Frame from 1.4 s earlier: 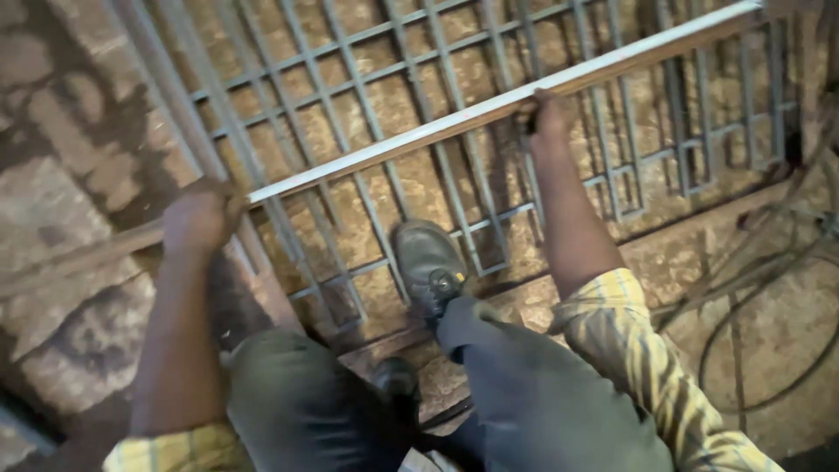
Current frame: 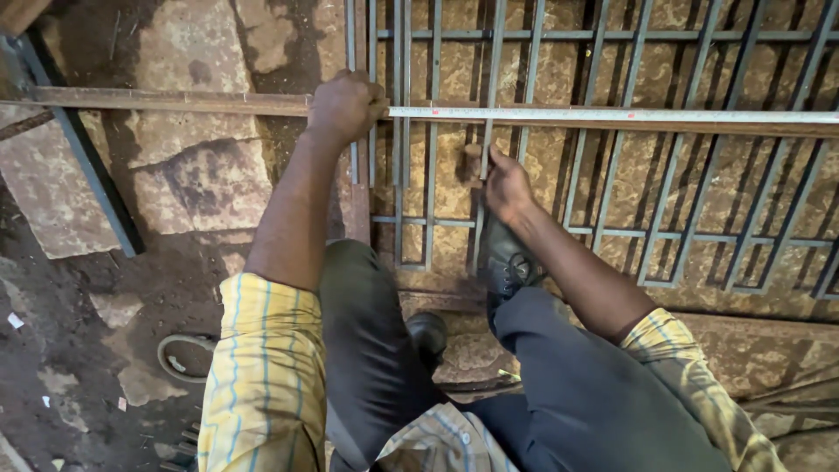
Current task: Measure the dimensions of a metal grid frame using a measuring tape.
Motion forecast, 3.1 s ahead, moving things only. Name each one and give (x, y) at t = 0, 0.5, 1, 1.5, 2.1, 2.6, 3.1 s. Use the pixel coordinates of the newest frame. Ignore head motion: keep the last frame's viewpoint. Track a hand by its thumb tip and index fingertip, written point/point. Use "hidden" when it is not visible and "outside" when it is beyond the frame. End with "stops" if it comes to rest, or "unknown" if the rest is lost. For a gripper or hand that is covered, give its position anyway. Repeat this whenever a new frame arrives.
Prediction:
white measuring tape: (603, 115) (604, 115) (609, 120) (609, 117) (610, 116) (610, 122) (632, 85)
single thin metal rod: (494, 81) (500, 84) (518, 88) (508, 86) (501, 83) (493, 70) (493, 70)
left hand: (388, 109)/(375, 105) (386, 108)/(374, 108) (389, 111)/(375, 107) (392, 107)/(377, 107) (390, 111)/(379, 105) (388, 124)/(371, 122) (498, 154)/(497, 144)
right hand: (489, 145)/(469, 154) (496, 151)/(483, 152) (507, 147)/(494, 149) (497, 148)/(494, 150) (487, 152)/(488, 168) (523, 140)/(511, 145) (518, 189)/(529, 149)

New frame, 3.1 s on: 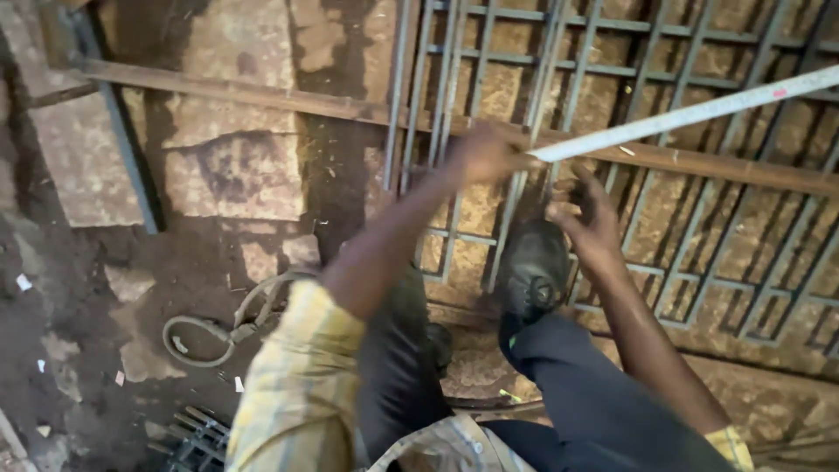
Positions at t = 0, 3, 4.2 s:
white measuring tape: (682, 117) (404, 94) (395, 85)
left hand: (539, 169)/(538, 159) (228, 67)/(233, 73) (257, 71)/(253, 78)
right hand: (554, 205)/(570, 168) (645, 141)/(636, 127) (615, 130)/(605, 112)

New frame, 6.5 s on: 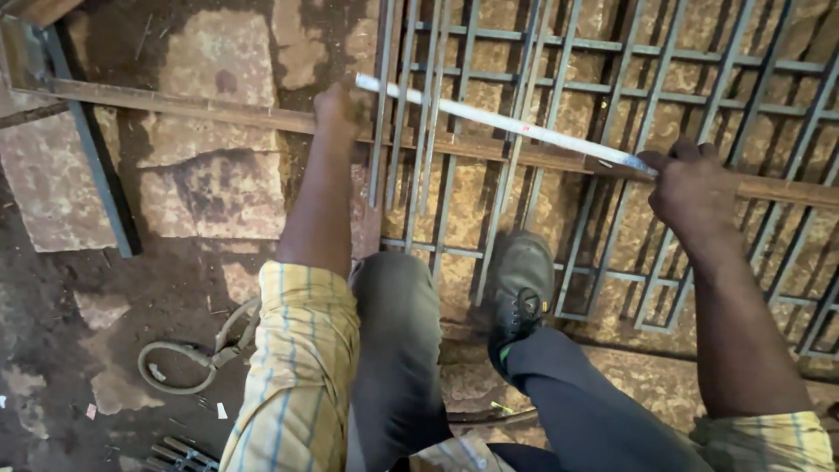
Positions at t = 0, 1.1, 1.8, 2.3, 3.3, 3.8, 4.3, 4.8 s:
white measuring tape: (511, 126) (759, 159) (710, 145) (675, 146) (643, 146) stops
single thin metal rod: (527, 94) (527, 94) (527, 94) (527, 94) (520, 112) (512, 108) stops
left hand: (350, 80)/(360, 84) (585, 166)/(580, 126) (468, 118)/(462, 112) (476, 111)/(474, 112) (475, 116)/(471, 112) (477, 115)/(471, 109) (476, 110)/(466, 107) (477, 118)/(464, 114)
right hand: (667, 183)/(644, 157) (591, 137)/(585, 141) (732, 145)/(723, 150) (749, 161)/(742, 165) (492, 183)/(496, 182) (473, 183)/(492, 178) (468, 184)/(488, 192) (469, 180)/(492, 193)

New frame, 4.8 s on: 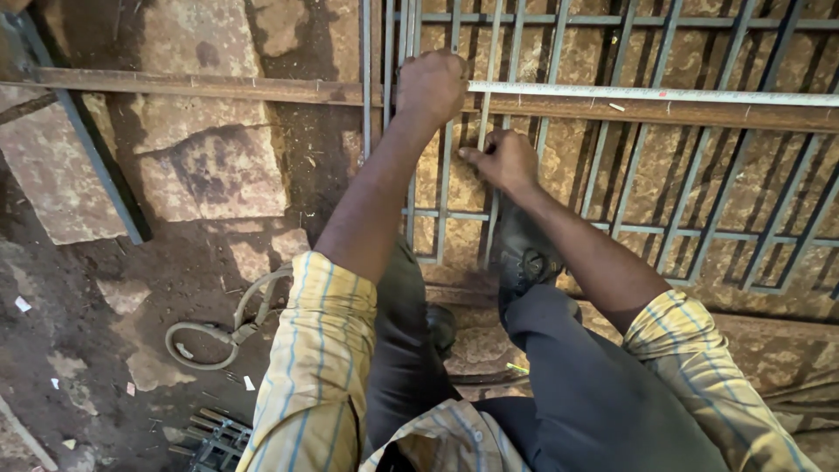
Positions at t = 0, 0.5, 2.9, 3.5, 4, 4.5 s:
white measuring tape: (649, 93) (654, 90) (507, 53) (424, 71) (436, 76) (403, 78)
single thin metal rod: (492, 72) (467, 58) stops
left hand: (463, 82)/(449, 79) (487, 108)/(471, 90) (355, 70)/(354, 76) (352, 56)/(357, 66) (224, 71)/(210, 74) (232, 72)/(233, 75)
right hand: (463, 151)/(488, 163) (511, 164)/(520, 176) (736, 119)/(724, 113) (616, 90)/(599, 78) (673, 103)/(658, 68) (657, 84)/(649, 71)

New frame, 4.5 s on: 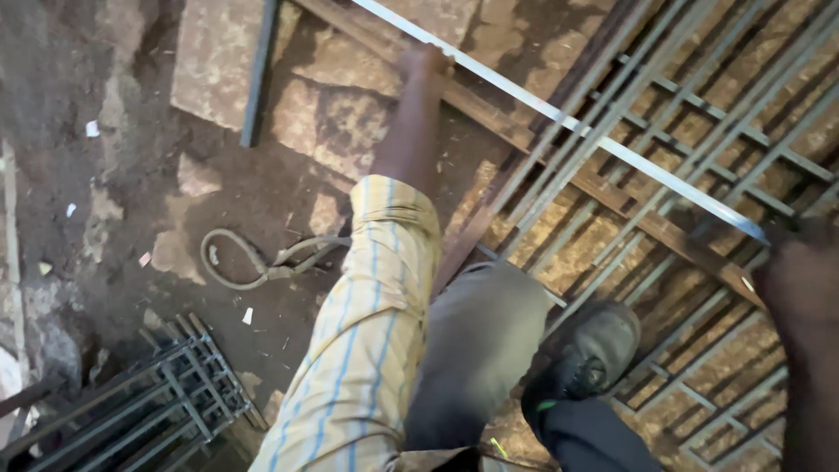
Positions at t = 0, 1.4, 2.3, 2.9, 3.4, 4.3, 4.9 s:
white measuring tape: (577, 127) (484, 80) (559, 131) (544, 116) (548, 118) (521, 107) (526, 107)
left hand: (432, 45)/(430, 48) (434, 35)/(410, 35) (606, 209)/(608, 199) (429, 43)/(428, 50) (436, 53)/(432, 54) (450, 57)/(447, 66) (603, 203)/(623, 184)
right hand: (801, 250)/(799, 236) (736, 246)/(730, 224) (727, 243)/(721, 231) (744, 239)/(738, 227) (751, 241)/(739, 222) (742, 238)/(734, 227) (733, 238)/(730, 227)

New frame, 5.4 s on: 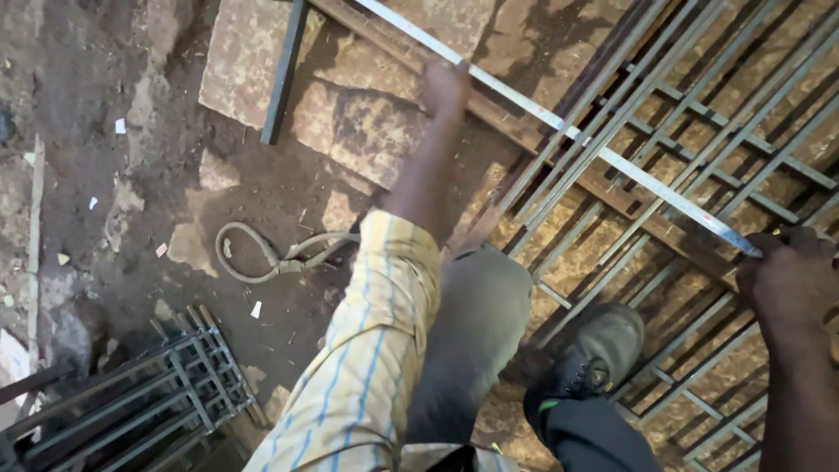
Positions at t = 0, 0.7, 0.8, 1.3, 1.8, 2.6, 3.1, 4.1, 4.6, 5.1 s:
white measuring tape: (564, 127) (564, 127) (564, 130) (560, 128) (509, 99) (518, 105) (519, 108) (590, 143) (558, 138) (556, 132)
bunch of thin metal rods: (610, 108) (610, 108) (610, 108) (610, 108) (610, 108) (610, 108) (627, 133) (602, 107) (604, 115) (605, 118)
left hand: (463, 56)/(443, 67) (457, 60)/(452, 63) (455, 59)/(450, 66) (457, 59)/(446, 73) (473, 62)/(445, 64) (632, 229)/(628, 219) (613, 181)/(575, 130) (554, 197)/(530, 145) (552, 200)/(525, 141) (553, 195)/(532, 146)
right hand: (752, 264)/(754, 250) (762, 276)/(762, 252) (764, 271)/(766, 256) (758, 273)/(766, 251) (745, 261)/(747, 240) (739, 264)/(739, 243) (740, 260)/(745, 244) (738, 270)/(745, 257) (744, 264)/(752, 257) (743, 267)/(734, 253)

